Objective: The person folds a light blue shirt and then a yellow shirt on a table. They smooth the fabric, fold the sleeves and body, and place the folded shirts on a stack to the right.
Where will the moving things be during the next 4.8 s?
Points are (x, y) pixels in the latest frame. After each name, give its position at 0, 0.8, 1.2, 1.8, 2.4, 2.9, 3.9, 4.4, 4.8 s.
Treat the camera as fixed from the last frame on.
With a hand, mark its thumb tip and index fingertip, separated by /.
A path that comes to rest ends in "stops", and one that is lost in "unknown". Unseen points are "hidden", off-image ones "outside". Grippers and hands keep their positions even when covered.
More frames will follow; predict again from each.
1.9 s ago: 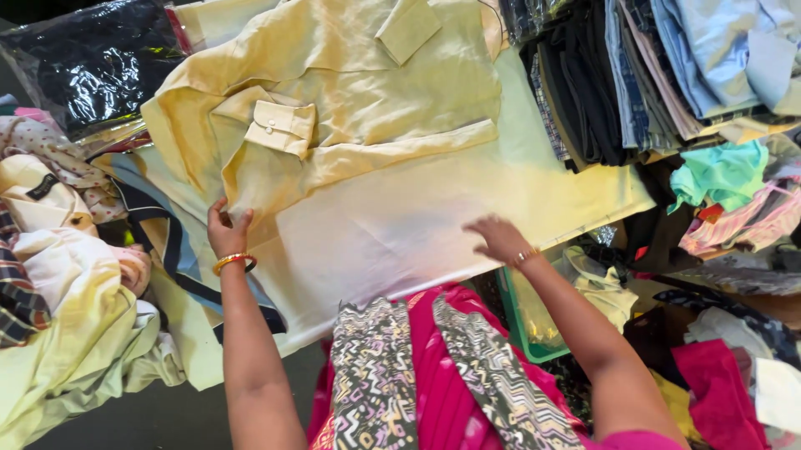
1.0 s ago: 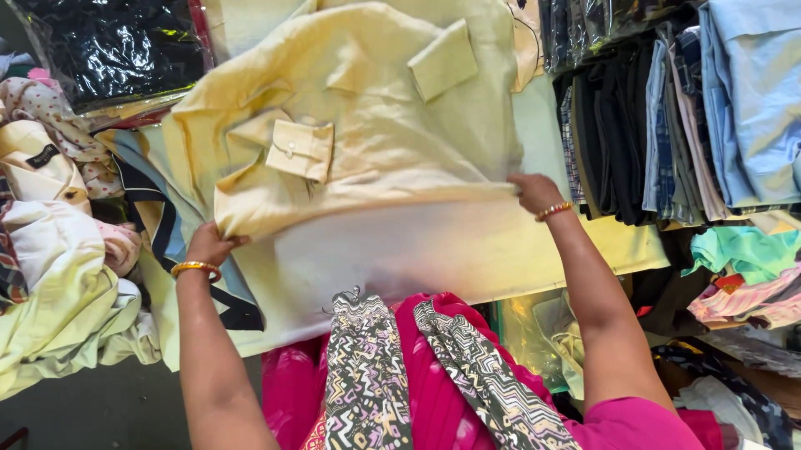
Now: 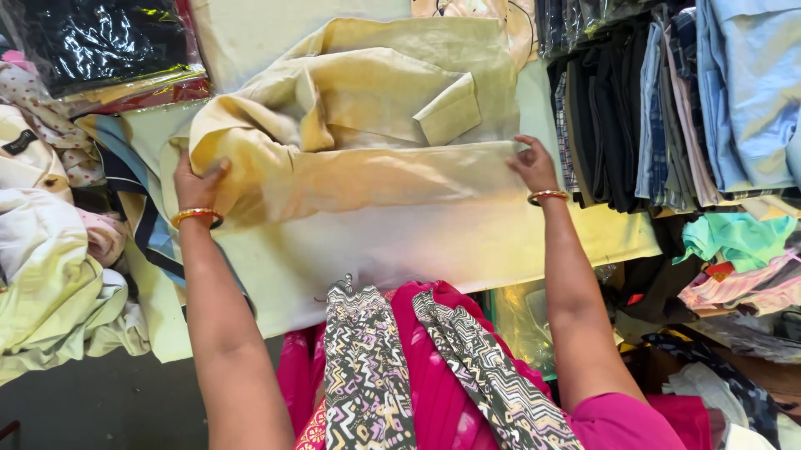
pale yellow long-sleeved shirt: (360, 131) (346, 136) (346, 141) stops
left hand: (225, 164)/(206, 145) (199, 221)/(197, 217) (230, 249)/(205, 227) (293, 224)/(278, 202) (257, 229)/(235, 205) (263, 230)/(242, 206) (266, 228)/(249, 209) (258, 226)/(218, 207) (248, 227)/(237, 225)
right hand: (509, 161)/(517, 142) (531, 165)/(536, 162) (515, 179)/(526, 179) (458, 193)/(465, 166) (471, 173)/(492, 143) (402, 161)/(401, 128) (477, 168)/(493, 139) (470, 158)/(481, 158) (522, 135)/(537, 135)

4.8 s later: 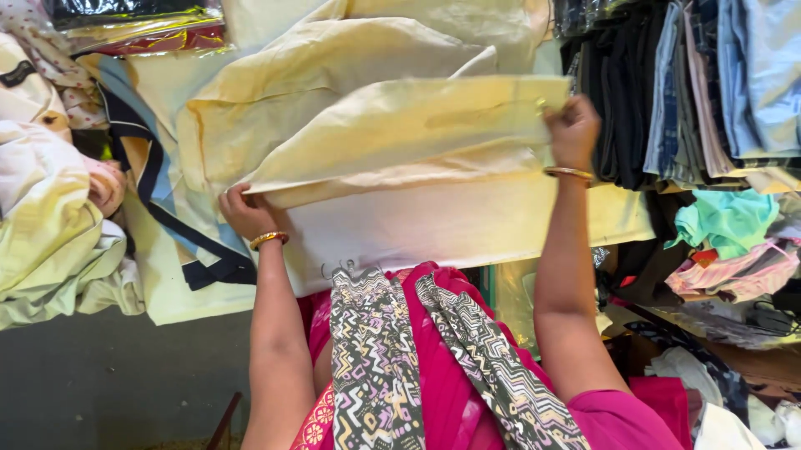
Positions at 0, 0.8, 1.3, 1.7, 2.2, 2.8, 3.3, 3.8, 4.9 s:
left hand: (257, 189)/(247, 185) (274, 189)/(259, 183) (319, 191)/(293, 162) (227, 214)/(207, 194) (238, 207)/(227, 196) (264, 174)/(264, 161) (288, 162)/(280, 152) (353, 183)/(344, 153) (235, 185)/(203, 189)
right hand: (544, 110)/(560, 110) (492, 146)/(514, 122) (425, 177)/(421, 144) (511, 153)/(523, 133) (525, 168)/(541, 163) (517, 151)/(535, 127) (518, 143)/(539, 116) (412, 180)/(411, 146) (507, 159)/(539, 146)

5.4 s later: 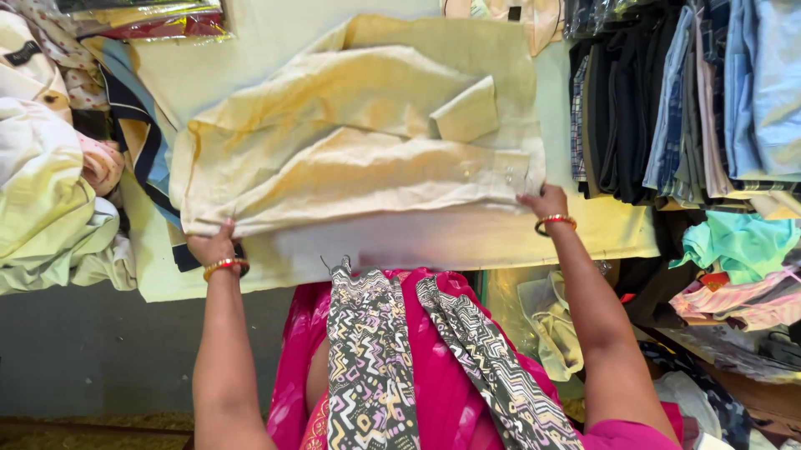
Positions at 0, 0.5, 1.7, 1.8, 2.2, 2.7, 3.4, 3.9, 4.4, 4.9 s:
pale yellow long-sleeved shirt: (369, 135) (388, 146) (385, 140) (380, 131) (359, 122) (353, 125) (358, 163) (369, 165) (367, 159) (363, 153)
left hand: (232, 218)/(196, 213) (275, 247)/(234, 247) (276, 92)/(292, 79) (238, 74)/(260, 52) outside outside (201, 277)/(202, 263) (228, 108)/(191, 96) (214, 124)/(183, 87) (226, 152)/(191, 120)
right hand: (518, 195)/(529, 190) (520, 199)/(550, 178) (388, 88)/(381, 41) (423, 70)/(423, 35) (501, 66)/(504, 36) (534, 73)/(529, 69) (525, 145)/(517, 137) (519, 114)/(518, 93) (514, 94)/(526, 86) (507, 129)/(540, 108)

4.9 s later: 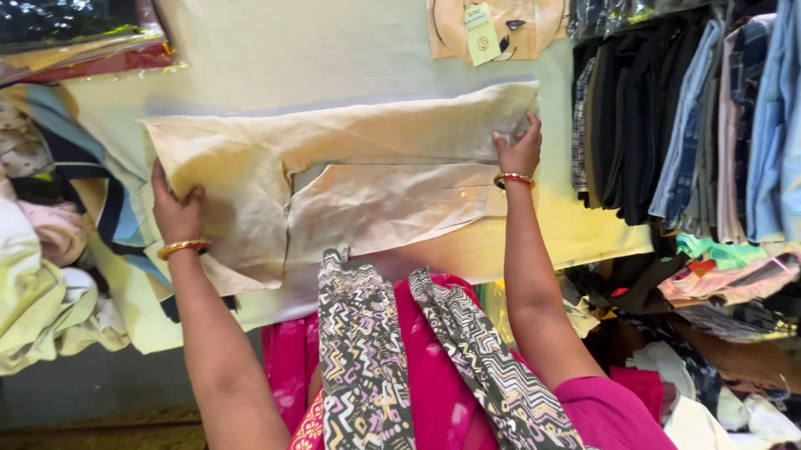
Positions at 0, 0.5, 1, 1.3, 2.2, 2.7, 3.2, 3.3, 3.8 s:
pale yellow long-sleeved shirt: (350, 181) (349, 179) (361, 183) (359, 176) (343, 164) (343, 164) (343, 164) (343, 164) (340, 174)
left hand: (200, 189)/(155, 159) (204, 220)/(162, 185) (184, 155)/(150, 126) (189, 164)/(159, 134) (260, 141)/(226, 111) (221, 153)/(174, 130) (147, 247)/(136, 248) (163, 261)/(161, 270) (246, 232)/(223, 215)
right hand: (497, 136)/(532, 114) (495, 128)/(522, 104) (508, 93)/(542, 67) (513, 94)/(523, 74) (404, 115)/(418, 76) (467, 88)/(492, 54) (453, 115)/(480, 67) (427, 133)/(445, 89) (387, 184)/(385, 152)

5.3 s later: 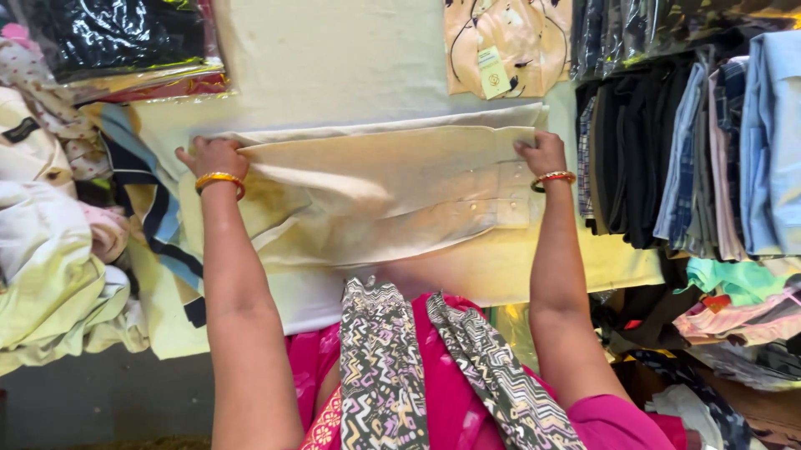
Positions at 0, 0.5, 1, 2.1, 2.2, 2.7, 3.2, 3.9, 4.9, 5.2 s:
left hand: (236, 156)/(241, 152) (239, 151)/(228, 135) (303, 175)/(250, 150) (388, 179)/(390, 151) (393, 174)/(386, 143) (288, 172)/(254, 150) (307, 170)/(276, 149) (272, 178)/(235, 156) (273, 172)/(248, 139) (272, 195)/(234, 164)
right hand: (517, 141)/(521, 134) (511, 136)/(520, 131) (513, 141)/(537, 127) (432, 178)/(432, 149) (404, 191)/(402, 158) (481, 156)/(505, 126) (460, 155)/(480, 122) (449, 155)/(470, 123) (498, 163)/(531, 144) (503, 162)/(533, 138)

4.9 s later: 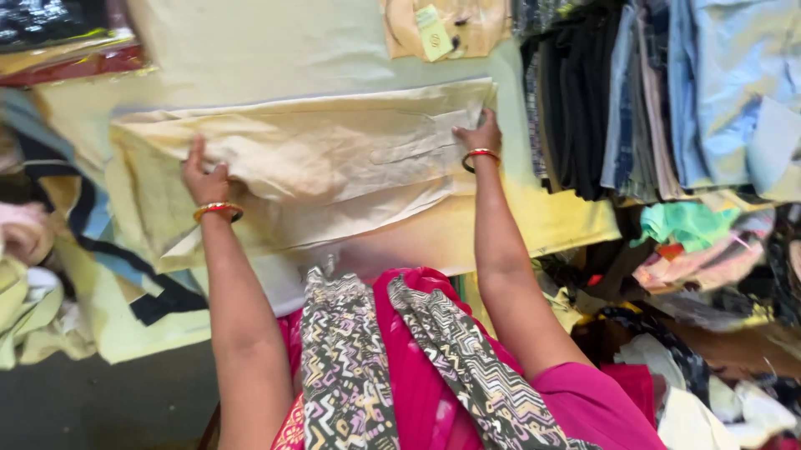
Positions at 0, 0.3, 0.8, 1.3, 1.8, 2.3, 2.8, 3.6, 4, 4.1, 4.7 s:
pale yellow long-sleeved shirt: (313, 172) (331, 180) (322, 182) (322, 182) (322, 182) (327, 179) (328, 190) (285, 196) stops
left hand: (225, 167)/(192, 134) (227, 190)/(179, 161) (242, 169)/(210, 145) (224, 165)/(182, 140) (223, 155)/(188, 129) (431, 153)/(432, 139) (432, 159)/(433, 146) (395, 183)/(386, 167) (374, 188)/(386, 168) (371, 177)/(375, 164) (378, 178)/(369, 176)
right hand: (456, 131)/(486, 108) (460, 129)/(486, 100) (390, 150)/(397, 114) (427, 131)/(445, 98) (444, 127)/(461, 87) (481, 144)/(509, 118) (469, 162)/(484, 128) (420, 197)/(414, 163) (407, 186)/(410, 178) (407, 182)/(413, 177) (406, 174)/(416, 157)

